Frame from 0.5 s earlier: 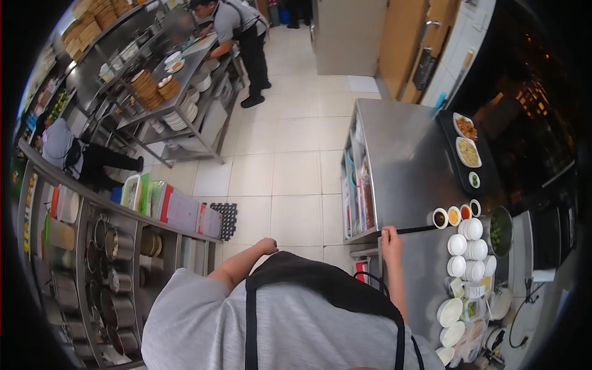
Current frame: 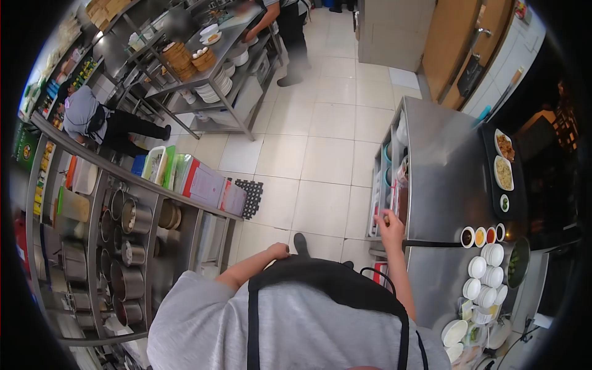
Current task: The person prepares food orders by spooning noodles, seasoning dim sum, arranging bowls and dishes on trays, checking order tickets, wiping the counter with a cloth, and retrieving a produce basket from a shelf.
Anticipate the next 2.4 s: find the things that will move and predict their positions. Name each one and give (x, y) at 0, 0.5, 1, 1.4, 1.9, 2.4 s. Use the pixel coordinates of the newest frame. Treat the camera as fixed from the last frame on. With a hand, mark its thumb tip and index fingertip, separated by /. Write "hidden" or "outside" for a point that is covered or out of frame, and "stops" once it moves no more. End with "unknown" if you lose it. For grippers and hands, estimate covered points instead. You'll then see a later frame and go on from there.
left hand: (290, 254)/(287, 251) (263, 211)/(260, 211) (255, 212)/(252, 213) (258, 181)/(254, 183) (269, 151)/(266, 154) (243, 135)/(239, 139)
right hand: (380, 215)/(384, 211) (338, 185)/(344, 188) (425, 123)/(452, 123) (372, 80)/(370, 79) (296, 60)/(297, 53) (272, 50)/(272, 46)

